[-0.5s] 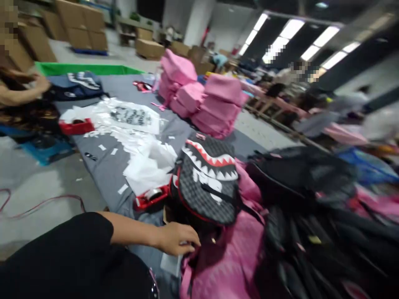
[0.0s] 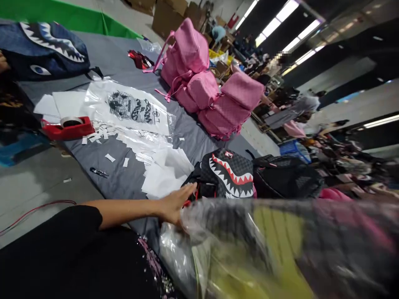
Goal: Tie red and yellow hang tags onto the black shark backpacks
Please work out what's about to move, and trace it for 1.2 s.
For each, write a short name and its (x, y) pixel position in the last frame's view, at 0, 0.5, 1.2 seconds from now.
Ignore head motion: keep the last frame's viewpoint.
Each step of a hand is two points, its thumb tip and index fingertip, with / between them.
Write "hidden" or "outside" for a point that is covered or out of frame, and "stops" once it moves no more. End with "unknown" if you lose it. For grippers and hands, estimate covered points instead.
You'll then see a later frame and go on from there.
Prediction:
clear plastic bag of tags: (262, 249) (194, 161) (133, 152)
left hand: (173, 194)/(180, 178) (120, 147)/(128, 141) (120, 122)/(122, 119)

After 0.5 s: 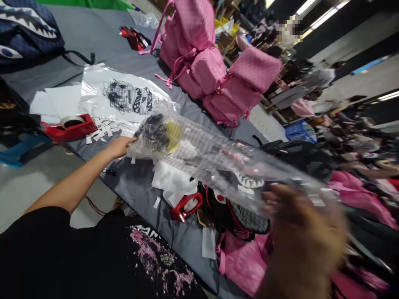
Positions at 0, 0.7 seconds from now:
clear plastic bag of tags: (206, 158) (149, 157)
left hand: (128, 150)/(136, 142) (131, 129)/(133, 126)
right hand: (262, 193)/(263, 185) (168, 165)/(170, 149)

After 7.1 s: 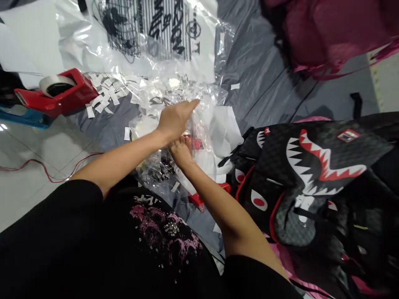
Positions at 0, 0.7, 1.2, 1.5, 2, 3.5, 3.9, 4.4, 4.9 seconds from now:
clear plastic bag of tags: (171, 137) (164, 141) (160, 128) (152, 119) (178, 130) stops
stack of shiny red hang tags: (192, 143) (215, 151) (222, 169) (207, 162) (204, 158) (196, 154) (199, 158) stops
thin red string: hidden hidden hidden hidden hidden (183, 148) (181, 148) (198, 155) hidden
left hand: (179, 120)/(195, 107) (174, 131)/(180, 123) (150, 145)/(163, 137) (141, 128)/(147, 120) (191, 162)/(200, 149) (177, 151)/(175, 150) (176, 152)/(175, 150) (186, 154)/(186, 152) (216, 176)/(204, 167)
right hand: (170, 146)/(168, 139) (221, 147)/(222, 142) (224, 162)/(226, 163) (206, 155)/(207, 154) (202, 155)/(206, 152) (192, 150)/(189, 147) (188, 143)/(189, 143) (213, 147)/(212, 152) (220, 164)/(216, 165)

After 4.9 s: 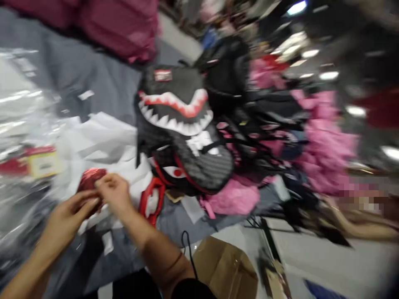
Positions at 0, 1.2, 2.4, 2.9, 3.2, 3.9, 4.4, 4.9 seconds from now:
thin red string: hidden (136, 187) (129, 190) (121, 216) (110, 222) (127, 193) (131, 194) (137, 194)
yellow hang tag with red back: hidden hidden hidden hidden hidden (124, 177) (125, 175) (119, 185)
left hand: (108, 197)/(105, 192) (129, 206)/(132, 207) (123, 210)/(124, 213) (104, 222)/(103, 226) (109, 227)/(108, 232) (106, 193)/(104, 178) (119, 180)/(116, 177) (117, 188)/(117, 184)
right hand: (104, 178)/(108, 181) (145, 166)/(149, 169) (137, 173)/(143, 175) (132, 201)/(136, 203) (117, 233)/(113, 214) (128, 198)/(123, 195) (127, 199)/(124, 198) (136, 182)/(134, 182)

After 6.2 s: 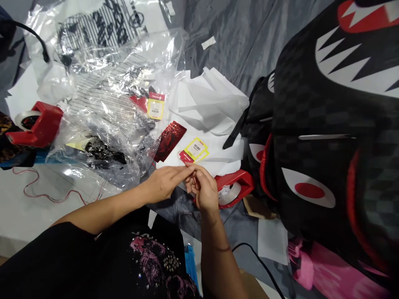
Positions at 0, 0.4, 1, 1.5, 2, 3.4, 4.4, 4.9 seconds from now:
thin red string: (193, 169) (187, 180) (200, 180) (193, 197) (192, 208) (214, 234) (312, 254) (327, 264)
yellow hang tag with red back: (185, 174) (184, 171) (198, 179) (183, 222) (186, 230) (203, 282) hidden hidden
shiny red hang tag: hidden (172, 137) (168, 145) (180, 159) (179, 169) (233, 218) hidden hidden
left hand: (178, 183)/(194, 170) (170, 141)/(166, 131) (168, 132)/(168, 131) (184, 143)/(178, 142) (177, 145)/(176, 141) (211, 231)/(219, 208) (301, 254)/(316, 262) (318, 250)/(320, 246)
right hand: (195, 168)/(187, 164) (187, 179)/(190, 181) (200, 180)/(197, 180) (195, 188)/(193, 183) (193, 199)/(192, 201) (227, 237)/(219, 234) (327, 261)/(323, 249) (352, 276)/(340, 266)

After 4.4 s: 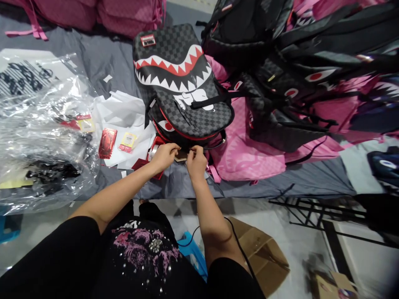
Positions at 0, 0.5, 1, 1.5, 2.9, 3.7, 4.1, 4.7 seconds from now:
thin red string: (183, 151) (191, 153) (194, 150) (190, 152) stops
left hand: (176, 152)/(182, 152) (187, 150)/(186, 148) (182, 165)/(190, 151) (182, 156)/(185, 154) (185, 156)/(186, 157) (182, 158)/(183, 159) (183, 157)/(183, 157) (186, 156)/(184, 155)
right hand: (190, 151)/(189, 149) (194, 150)/(194, 151) (210, 141)/(209, 144) (199, 146)/(194, 146) (191, 154)/(186, 157) (188, 156)/(187, 159) (188, 154)/(187, 155) (191, 151)/(191, 153)

